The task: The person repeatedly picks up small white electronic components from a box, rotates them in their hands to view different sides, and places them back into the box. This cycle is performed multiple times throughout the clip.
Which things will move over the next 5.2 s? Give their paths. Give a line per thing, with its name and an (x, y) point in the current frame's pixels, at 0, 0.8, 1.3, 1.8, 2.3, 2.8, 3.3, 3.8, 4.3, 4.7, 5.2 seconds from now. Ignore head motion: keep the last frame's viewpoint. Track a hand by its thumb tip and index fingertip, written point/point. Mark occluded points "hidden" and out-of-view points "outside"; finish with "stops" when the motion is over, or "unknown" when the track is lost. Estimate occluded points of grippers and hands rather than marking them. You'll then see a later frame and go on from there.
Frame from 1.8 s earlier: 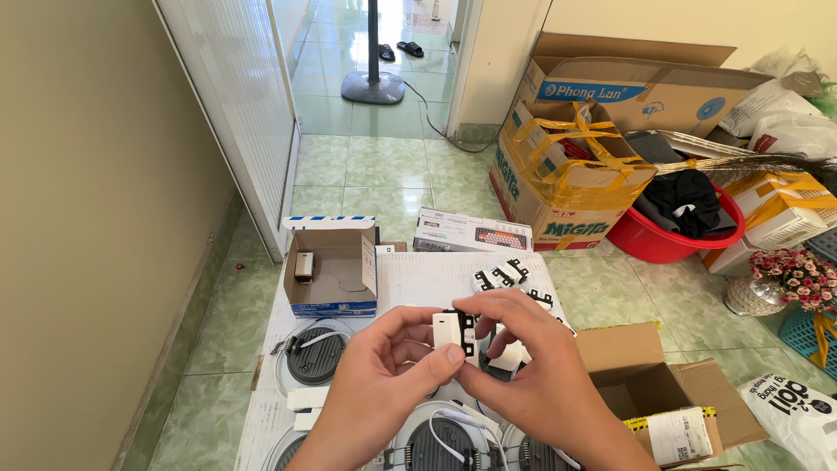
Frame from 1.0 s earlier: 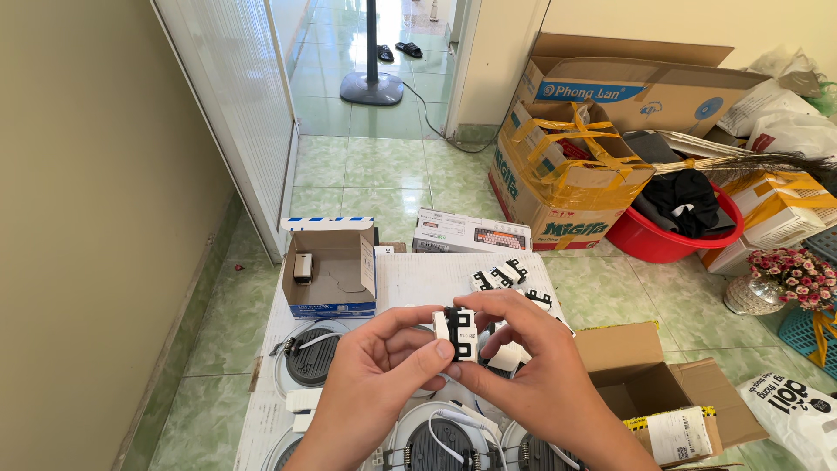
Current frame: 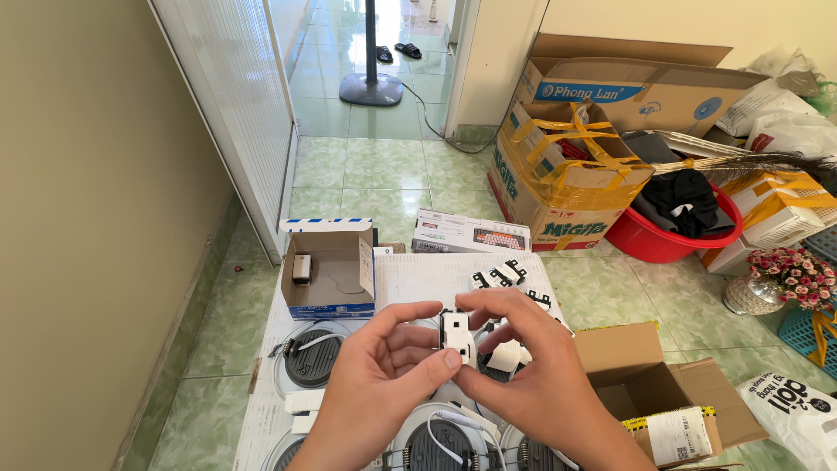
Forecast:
white and black switch module: (456, 338) (456, 336) (456, 335) (455, 335) (465, 336) (451, 348) (448, 348) (448, 348) (447, 347) (410, 355) (309, 281)
left hand: (454, 357)/(444, 312) (446, 350)/(446, 320) (454, 356)/(442, 324) (448, 353)/(444, 325) (444, 349)/(451, 329) (441, 339)/(448, 335) (442, 345)/(444, 343) (449, 354)/(440, 340) (441, 351)/(438, 340) (408, 370)/(401, 349) (268, 302)/(260, 310)
right hand: (457, 358)/(454, 307) (450, 363)/(453, 312) (455, 358)/(453, 308) (451, 365)/(452, 308) (448, 369)/(464, 309) (447, 375)/(450, 317) (435, 381)/(447, 322) (444, 378)/(448, 321) (437, 385)/(443, 322) (417, 390)/(416, 332) (311, 300)/(313, 264)

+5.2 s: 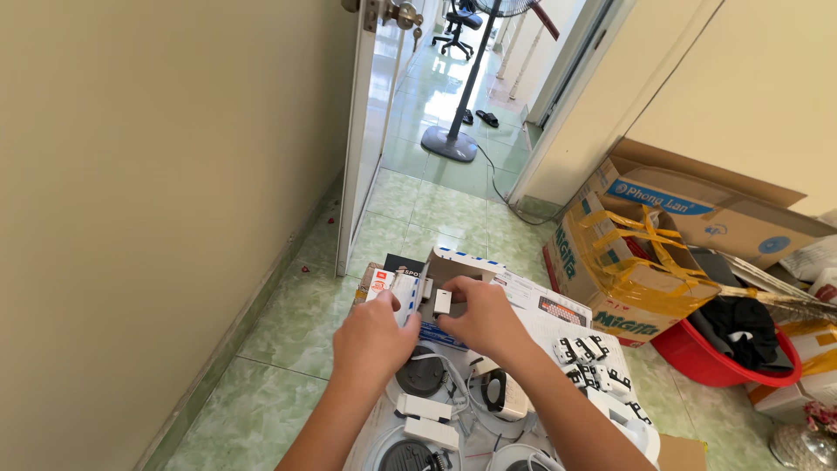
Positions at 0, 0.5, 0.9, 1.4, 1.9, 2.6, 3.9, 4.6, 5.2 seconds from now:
white and black switch module: hidden hidden hidden hidden hidden (563, 374) (580, 383) (587, 393) (590, 392)
left hand: (415, 310)/(397, 315) (420, 313)/(403, 304) (412, 316)/(410, 309) (415, 319)/(411, 308) (439, 320)/(420, 302) (488, 358)/(473, 363) (577, 402)/(564, 368) (585, 417)/(568, 374) (587, 406)/(575, 380)
right hand: (442, 319)/(445, 288) (441, 308)/(438, 288) (446, 305)/(450, 289) (447, 305)/(456, 298) (593, 324)/(597, 322) (560, 387)/(564, 370) (591, 409)/(583, 362) (595, 413)/(583, 368) (589, 416)/(593, 375)

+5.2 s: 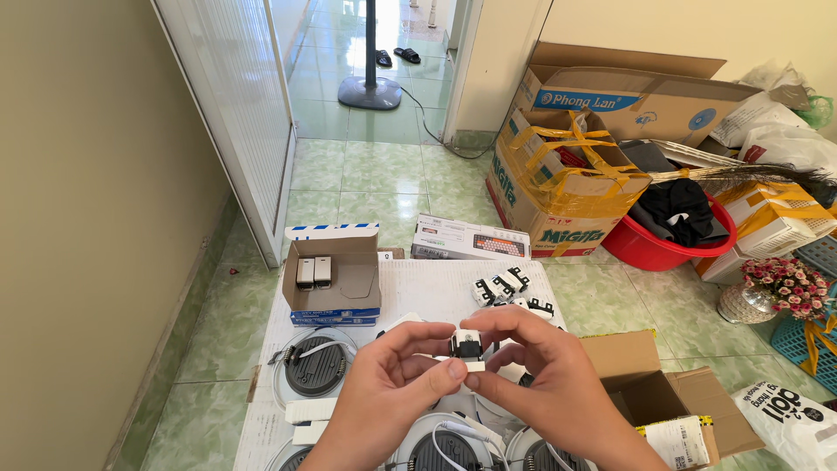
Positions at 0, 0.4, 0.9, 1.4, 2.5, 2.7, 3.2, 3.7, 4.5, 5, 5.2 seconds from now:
left hand: (460, 367)/(457, 335) (459, 369)/(457, 332) (459, 367)/(448, 318) (457, 370)/(444, 320) (452, 361)/(451, 323) (455, 366)/(446, 321) (458, 372)/(450, 321) (450, 362)/(450, 323) (453, 362)/(454, 333) (455, 361)/(452, 336) (447, 358)/(447, 331)
right hand: (468, 376)/(465, 328) (468, 362)/(452, 332) (470, 366)/(462, 323) (461, 373)/(458, 313) (459, 367)/(462, 324) (459, 370)/(461, 332) (470, 362)/(453, 332) (459, 376)/(457, 321) (454, 378)/(455, 324) (454, 379)/(454, 325) (450, 383)/(459, 315)

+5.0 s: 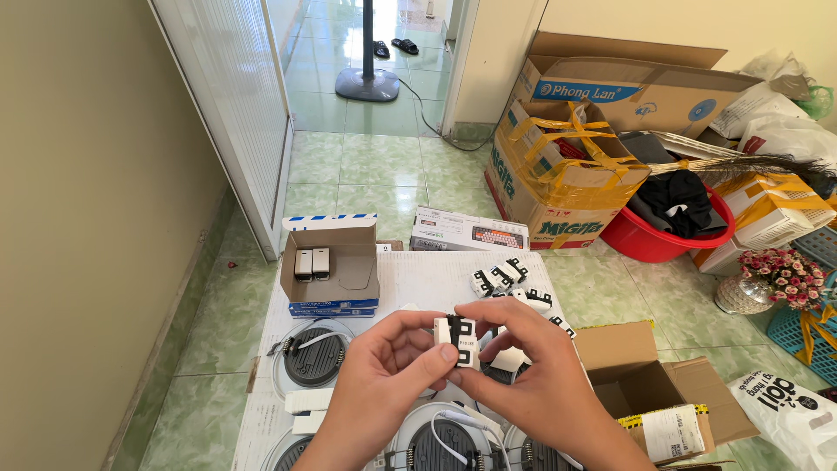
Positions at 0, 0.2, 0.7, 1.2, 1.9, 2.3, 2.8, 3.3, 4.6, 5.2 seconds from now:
white and black switch module: (455, 341) (454, 340) (457, 340) (463, 340) (458, 340) (462, 342) (457, 341) (460, 341) (454, 346) (444, 360)
left hand: (454, 351)/(451, 327) (447, 349)/(446, 322) (450, 351)/(451, 323) (447, 345)/(449, 329) (457, 360)/(448, 316) (452, 354)/(452, 331) (450, 354)/(448, 329) (448, 350)/(459, 323) (451, 361)/(449, 339) (436, 335)/(441, 356)
right hand: (454, 370)/(454, 316) (450, 373)/(459, 306) (448, 371)/(456, 317) (459, 368)/(469, 313) (461, 368)/(458, 311) (460, 364)/(464, 314) (453, 367)/(455, 311) (451, 371)/(462, 311) (455, 376)/(452, 323) (442, 389)/(443, 333)

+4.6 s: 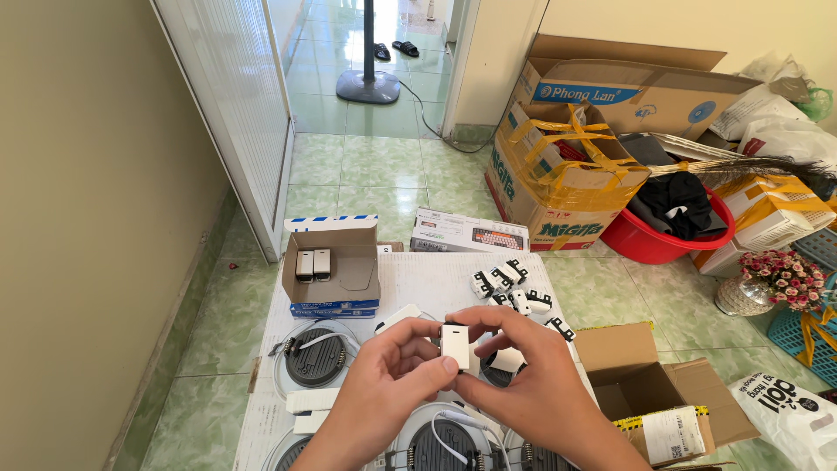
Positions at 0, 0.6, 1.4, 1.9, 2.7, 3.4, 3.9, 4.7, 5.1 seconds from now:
white and black switch module: (455, 347) (445, 360) (362, 318) (343, 261) stops
left hand: (452, 361)/(450, 340) (437, 335)/(442, 357) (356, 332)/(350, 316) (298, 306)/(271, 304) (316, 316)/(288, 323) (306, 284)/(286, 259) (306, 293)/(289, 259) (318, 275)/(281, 241) (294, 281)/(288, 250)
right hand: (456, 376)/(453, 324) (443, 390)/(444, 334) (370, 342)/(352, 299) (354, 276)/(356, 266) (353, 275)/(356, 267) (365, 246)/(354, 242) (410, 256)/(398, 237) (347, 280)/(359, 224) (378, 223)/(384, 220)

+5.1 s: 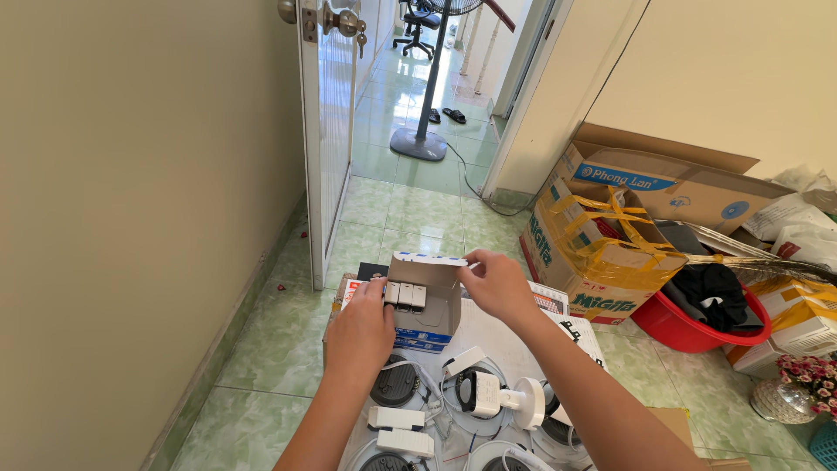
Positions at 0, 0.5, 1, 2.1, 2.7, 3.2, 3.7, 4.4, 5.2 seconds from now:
white and black switch module: (537, 337) (537, 337) (537, 337) (537, 337) (527, 324) (535, 372) (554, 375) (549, 382) (545, 371)
left hand: (386, 307)/(383, 279) (383, 310)/(386, 281) (389, 310)/(384, 284) (406, 299)/(379, 259) (490, 345)/(476, 361) (530, 373)/(519, 357) (532, 382)/(538, 366) (531, 377)/(538, 373) (541, 385)/(532, 354)
right hand: (461, 269)/(462, 266) (464, 263)/(458, 264) (433, 298)/(459, 280) (560, 319)/(550, 310) (527, 343)/(519, 319) (525, 395)/(522, 356) (542, 395)/(556, 354) (536, 396)/(542, 359) (550, 396)/(543, 348)

